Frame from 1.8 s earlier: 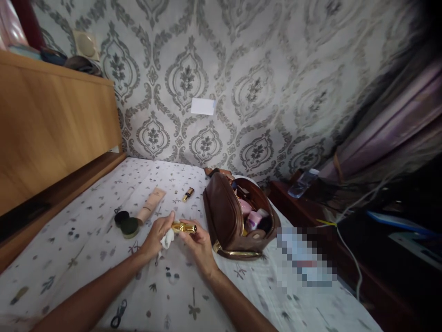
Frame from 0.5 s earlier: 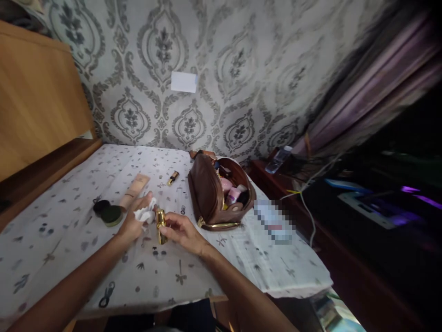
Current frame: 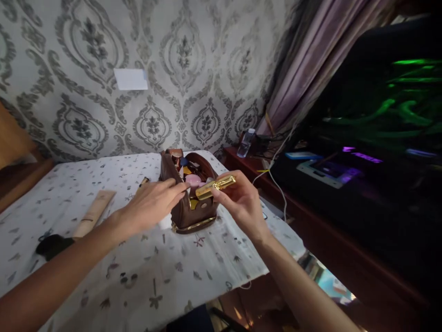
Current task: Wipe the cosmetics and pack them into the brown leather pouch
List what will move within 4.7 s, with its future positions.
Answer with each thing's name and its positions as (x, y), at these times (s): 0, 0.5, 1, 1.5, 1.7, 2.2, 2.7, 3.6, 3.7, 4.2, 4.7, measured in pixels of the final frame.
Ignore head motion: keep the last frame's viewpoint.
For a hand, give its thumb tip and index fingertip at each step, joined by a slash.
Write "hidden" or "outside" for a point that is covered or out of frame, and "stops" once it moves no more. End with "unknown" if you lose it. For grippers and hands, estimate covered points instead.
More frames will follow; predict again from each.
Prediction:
gold lipstick tube: (215, 187) (209, 186) (200, 191) hidden hidden hidden hidden hidden hidden hidden hidden
white wipe: (166, 222) (176, 213) (181, 207) (180, 210) (178, 213) (168, 230) (88, 257) (128, 246) (132, 245) (128, 226) (133, 229)
green cream jar: (61, 247) (61, 247) (61, 247) (61, 247) (61, 247) (61, 247) hidden hidden hidden (128, 243) (144, 220)
brown leather pouch: (189, 192) (195, 186) (195, 184) (196, 185) (195, 186) (189, 190) stops
left hand: (181, 193)/(187, 188) (180, 196)/(188, 189) (177, 196)/(192, 186) (180, 194)/(191, 187) (180, 195)/(190, 188) (172, 204)/(175, 188) (85, 229)/(90, 236) (132, 236)/(129, 242) (136, 228)/(131, 238) (131, 209)/(137, 214) (136, 223)/(145, 209)
right hand: (210, 189)/(217, 184) (207, 189)/(206, 182) (199, 194)/(198, 196) (196, 203)/(193, 203) (195, 208)/(196, 209) (195, 208)/(195, 215) (191, 209)/(187, 209) (120, 267)/(121, 247) (122, 265)/(127, 247) (110, 267)/(126, 240) (131, 233)/(136, 218)

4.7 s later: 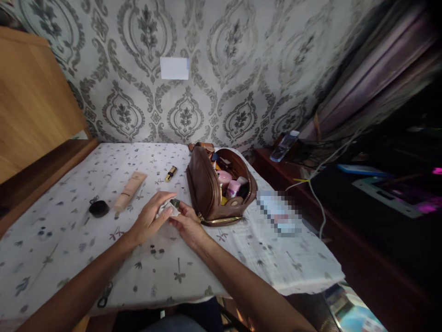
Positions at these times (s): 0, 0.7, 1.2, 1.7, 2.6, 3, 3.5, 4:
white wipe: (167, 210) (165, 218) (155, 219) (155, 223) (155, 229) (156, 231) (164, 234) (167, 233)
green cream jar: (174, 205) (169, 209) (165, 213) (166, 213) (165, 208) (168, 208) (234, 183) (231, 192)
left hand: (171, 206)/(178, 195) (173, 212)/(174, 201) (163, 198)/(160, 205) (169, 201)/(164, 210) unknown
right hand: (166, 213)/(168, 202) (162, 222)/(163, 203) (152, 229)/(160, 205) (155, 224)/(161, 201) (158, 217)/(165, 198) (160, 217)/(167, 197) (226, 194)/(237, 173) (227, 200)/(225, 185)

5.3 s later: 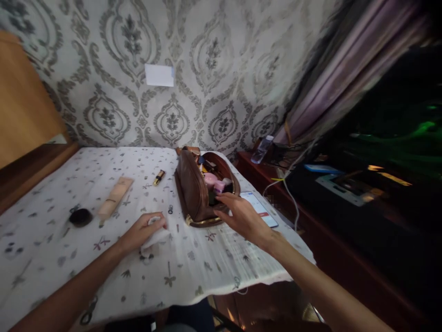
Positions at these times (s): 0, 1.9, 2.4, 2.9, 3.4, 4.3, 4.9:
white wipe: (155, 239) (121, 223) (143, 221) (132, 216) (142, 220) (126, 217) (144, 229)
small black-lidded jar: (81, 218) (120, 218) (130, 218) (141, 218) (148, 210) (138, 216) (144, 210)
left hand: (170, 219)/(166, 229) (123, 218)/(119, 216) (147, 201)/(139, 211) (140, 198)/(138, 204) (151, 214)/(150, 197) (132, 195)/(138, 202) (150, 213)/(146, 202)
right hand: (216, 208)/(213, 201) (117, 241)/(122, 209) (129, 230)/(136, 210) (125, 232)/(136, 213) (141, 223)/(142, 205) (128, 231)/(134, 213) (141, 221)/(141, 204)

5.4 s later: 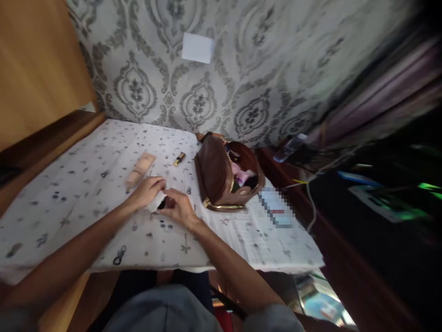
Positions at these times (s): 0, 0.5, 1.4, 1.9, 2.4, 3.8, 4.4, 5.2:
white wipe: (156, 201) (154, 204) (164, 199) (168, 207) (170, 209) (175, 206) (179, 203) (184, 199)
small black-lidded jar: (163, 202) (162, 189) (172, 191) (242, 173) (239, 176) stops
black and gold lipstick: (180, 159) (180, 159) (180, 159) (180, 159) (180, 159) (180, 159) (180, 162) (185, 186)
left hand: (167, 181)/(162, 189) (166, 171)/(166, 186) (168, 179)/(167, 196) (174, 182)/(165, 199) (175, 186)/(165, 201) (174, 200)/(177, 199) (180, 167)/(175, 167) (187, 188)/(186, 188)
right hand: (153, 211)/(155, 197) (157, 199)/(162, 182) (160, 198)/(165, 179) (233, 181)/(242, 167) (237, 178)/(238, 178) (194, 208)/(190, 209) (182, 190)/(179, 182) (179, 199)/(182, 193)

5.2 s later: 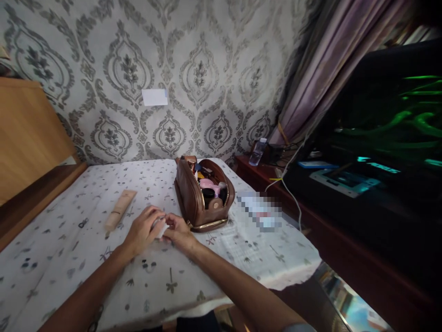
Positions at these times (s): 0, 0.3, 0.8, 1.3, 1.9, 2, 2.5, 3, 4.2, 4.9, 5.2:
white wipe: (161, 230) (155, 231) (144, 235) (154, 232) (153, 250) (153, 250) (154, 240) (149, 241) hidden hidden hidden
black and gold lipstick: (165, 214) (167, 228) (163, 225) (160, 218) (158, 237) (156, 238) (162, 222) (163, 226) (236, 172) (215, 171) (211, 177)
left hand: (161, 217)/(163, 217) (156, 213)/(151, 227) (153, 212)/(152, 217) (154, 213)/(156, 216) (161, 219)/(158, 230) (159, 217)/(158, 231) (153, 210)/(160, 223) (159, 212)/(160, 220) (202, 198)/(207, 192) (192, 213)/(202, 197) (193, 221)/(204, 207)
right hand: (155, 230)/(160, 223) (153, 235)/(159, 229) (156, 231)/(160, 220) (155, 227)/(158, 224) (149, 246)/(152, 237) (149, 246)/(152, 236) (153, 236)/(162, 225) (154, 244)/(158, 229) (231, 176)/(233, 171) (216, 174)/(212, 173) (215, 182)/(214, 181)

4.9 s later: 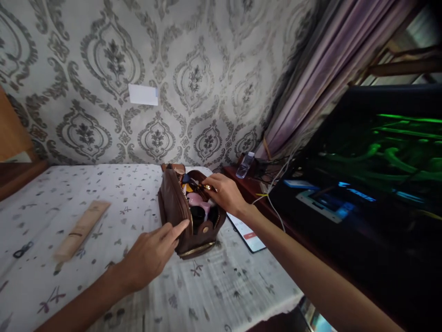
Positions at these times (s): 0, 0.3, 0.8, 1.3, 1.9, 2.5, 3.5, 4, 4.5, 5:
white wipe: hidden hidden hidden hidden (97, 255) (118, 260) hidden hidden hidden (76, 237)
beige cosmetic tube: (82, 231) (82, 231) (82, 231) (89, 217) (105, 227) hidden (102, 252) (114, 234) (98, 254) (101, 245)
left hand: (176, 240)/(189, 219) (176, 251)/(191, 232) (169, 256)/(181, 238) (95, 226)/(93, 213) (101, 240)/(103, 225) (122, 255)/(135, 241) (93, 221)/(105, 213) (119, 240)/(135, 224) (73, 215)/(84, 215) (65, 212)/(80, 214)
right hand: (206, 189)/(201, 187) (204, 198)/(203, 196) (206, 196)/(199, 199) (127, 285)/(108, 288) (104, 236)/(102, 232) unknown

